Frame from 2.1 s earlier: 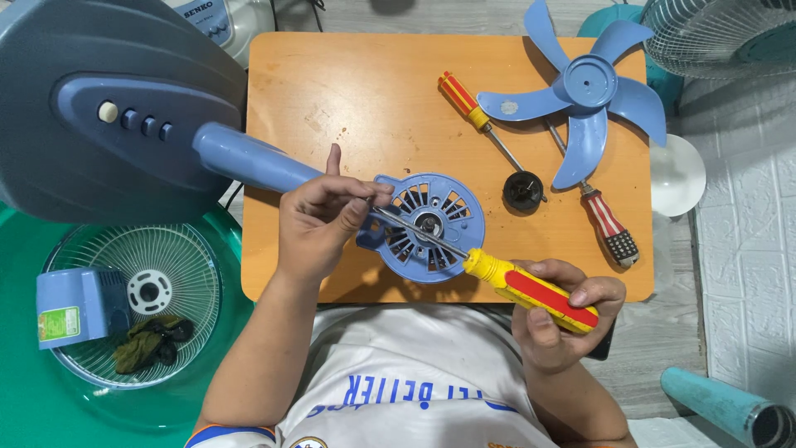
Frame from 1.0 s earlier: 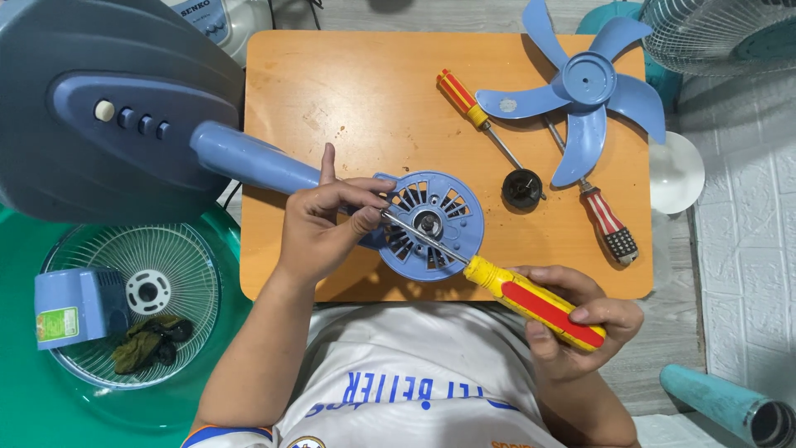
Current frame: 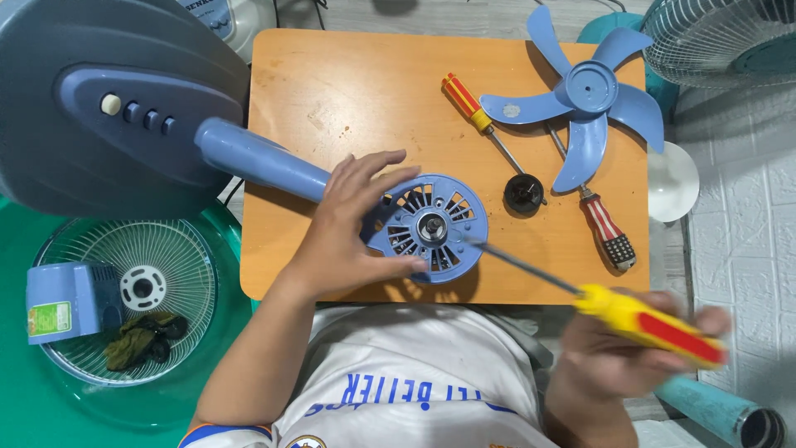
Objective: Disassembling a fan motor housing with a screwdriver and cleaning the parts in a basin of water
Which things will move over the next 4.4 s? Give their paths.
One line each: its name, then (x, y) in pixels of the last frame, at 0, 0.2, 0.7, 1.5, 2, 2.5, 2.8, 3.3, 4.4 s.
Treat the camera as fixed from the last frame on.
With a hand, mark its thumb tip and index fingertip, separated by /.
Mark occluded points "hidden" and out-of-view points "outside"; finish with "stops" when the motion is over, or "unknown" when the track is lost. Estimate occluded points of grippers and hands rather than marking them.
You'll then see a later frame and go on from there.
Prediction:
large yellow and red screwdriver: (606, 305) (678, 285) (588, 188) (537, 185) (494, 171) (456, 174) (462, 139) (477, 149) (472, 156)
small metal screw: (470, 240) (507, 236) (454, 199) (447, 205) (453, 206) (452, 207) (452, 207) (452, 208) hidden
left hand: (426, 273)/(421, 177) (442, 266)/(433, 182) (440, 269)/(433, 185) (441, 271)/(429, 186) (439, 269)/(431, 187) (436, 270)/(426, 194) (437, 270)/(428, 194) (436, 269)/(434, 185) (436, 270)/(431, 186)
right hand: (662, 354)/(707, 318) (762, 338)/(759, 290) (637, 187)/(731, 139) (524, 197)/(587, 128) (456, 203)/(480, 146) (479, 199)/(415, 162) (459, 173)/(411, 113) (463, 161)/(450, 101) (466, 181)/(450, 113)

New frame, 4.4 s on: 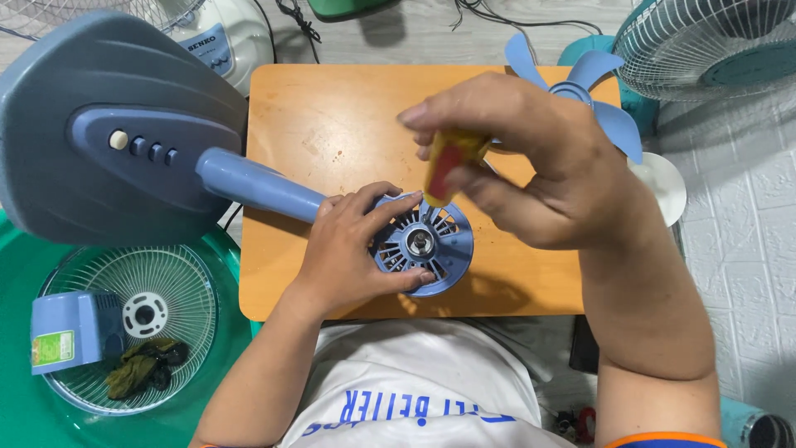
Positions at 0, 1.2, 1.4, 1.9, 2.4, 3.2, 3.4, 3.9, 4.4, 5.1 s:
large yellow and red screwdriver: (446, 168) (463, 186) (453, 188) (462, 187) (450, 194) (456, 224) (468, 199) (471, 170) (498, 204) (457, 210)
right hand: (443, 191)/(423, 131) (413, 216)/(423, 151) (443, 203)/(424, 149) (463, 201)/(443, 151) (471, 208)/(432, 168) (447, 239)/(447, 199) (479, 238)/(440, 168) (444, 214)/(427, 200) (442, 205)/(469, 184) (451, 232)/(430, 187)

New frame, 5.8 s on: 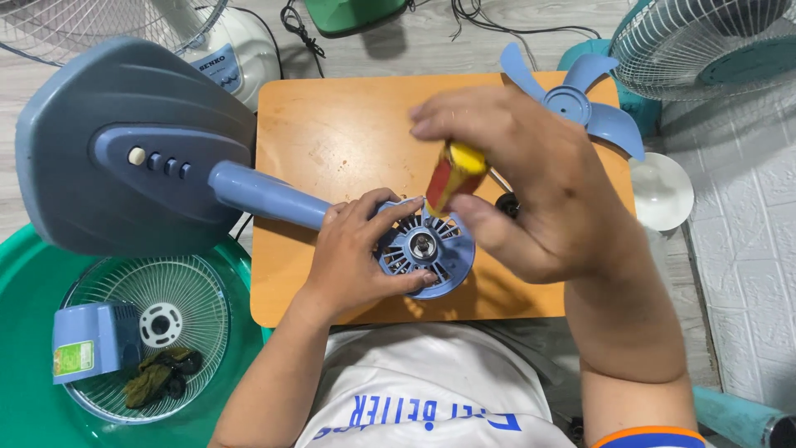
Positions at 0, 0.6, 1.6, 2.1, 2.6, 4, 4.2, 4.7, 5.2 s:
large yellow and red screwdriver: (449, 182) (452, 181) (461, 200) (442, 178) (427, 172) (475, 247) (475, 248) (495, 253) (495, 253)
left hand: (428, 281)/(420, 203) (432, 282)/(422, 204) (430, 282)/(423, 204) (430, 281)/(422, 205) (430, 282)/(420, 207) (417, 284)/(412, 208) (415, 287)/(409, 209) (411, 286)/(406, 206) (405, 281)/(396, 202)
right hand: (449, 204)/(425, 142) (411, 196)/(414, 155) (409, 234)/(434, 175) (451, 185)/(416, 150) (408, 181)/(401, 125) (467, 249)/(470, 223) (463, 253)/(472, 228) (696, 312)/(720, 309) (589, 335)/(624, 336)

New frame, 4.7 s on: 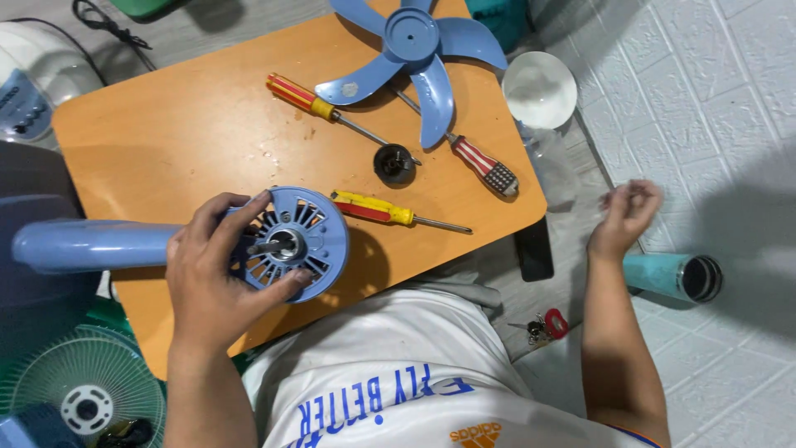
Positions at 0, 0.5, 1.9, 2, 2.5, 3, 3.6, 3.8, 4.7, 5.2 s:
large yellow and red screwdriver: (397, 215) (397, 215) (397, 215) (397, 215) (397, 215) (397, 215) (397, 215) (369, 212) (564, 220) (473, 185)
right hand: (608, 193)/(627, 182) (533, 243)/(565, 232) (565, 239)/(555, 225) (565, 239)/(555, 225) (516, 234)/(550, 219) (523, 243)/(545, 231) (426, 259)/(426, 245) (378, 237)/(371, 215) (579, 226)/(630, 203) (479, 188)/(526, 182)

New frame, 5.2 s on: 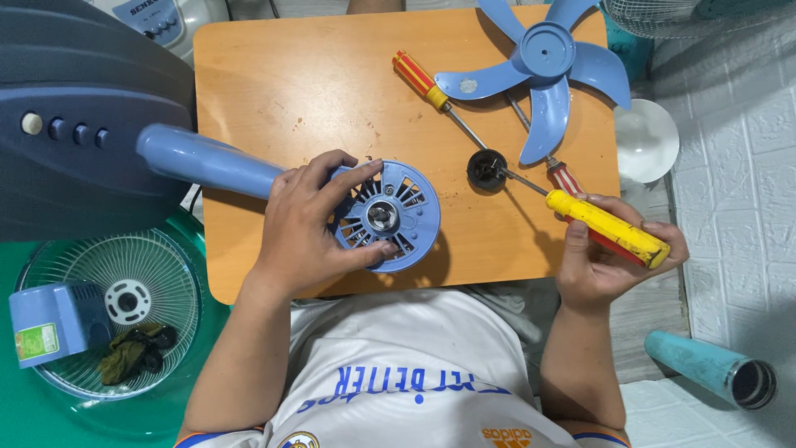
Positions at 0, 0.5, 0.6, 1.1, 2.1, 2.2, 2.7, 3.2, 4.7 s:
large yellow and red screwdriver: (580, 213) (570, 208) (576, 210) (577, 210) (573, 303) (559, 309) (535, 298) (528, 293) (521, 297)
small metal screw: hidden hidden (499, 171) (499, 168) (422, 278) (402, 292) (392, 296) (390, 295) (383, 289)
left hand: (392, 254)/(377, 169) (393, 255)/(377, 169) (393, 256)/(378, 170) (394, 256)/(378, 172) (418, 336)/(388, 302) (414, 326)/(386, 284) (400, 304)/(391, 290) (404, 307)/(395, 288) (375, 307)/(380, 281)
right hand: (582, 217)/(644, 227) (572, 213)/(628, 221) (578, 214)/(637, 223) (581, 215)/(641, 222) (609, 324)/(681, 290) (601, 329)/(662, 291) (570, 315)/(620, 274) (561, 303)/(614, 263) (533, 314)/(626, 279)

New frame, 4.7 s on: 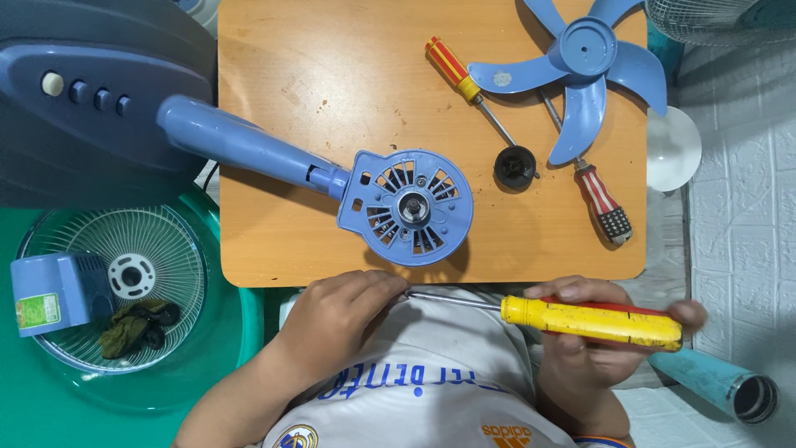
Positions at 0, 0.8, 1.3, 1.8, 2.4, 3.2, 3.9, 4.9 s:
large yellow and red screwdriver: (547, 316) (580, 347) (589, 272) (530, 261) (481, 257) (481, 243) (492, 251) (530, 266)
small metal screw: (404, 292) (417, 299) (428, 250) (411, 236) (382, 242) (380, 235) (388, 233) (407, 235)
left hand: (392, 309)/(401, 284) (416, 311)/(420, 288) (436, 275)/(404, 191) (441, 257)/(409, 180) (440, 257)/(409, 181) (434, 256)/(408, 183) (413, 254)/(399, 221) (413, 244)/(411, 234)
right hand: (558, 334)/(661, 310) (607, 384)/(621, 338) (579, 295)/(603, 242) (492, 273)/(511, 225) (447, 270)/(563, 273) (450, 265)/(559, 254) (455, 268)/(468, 217) (501, 282)/(533, 234)

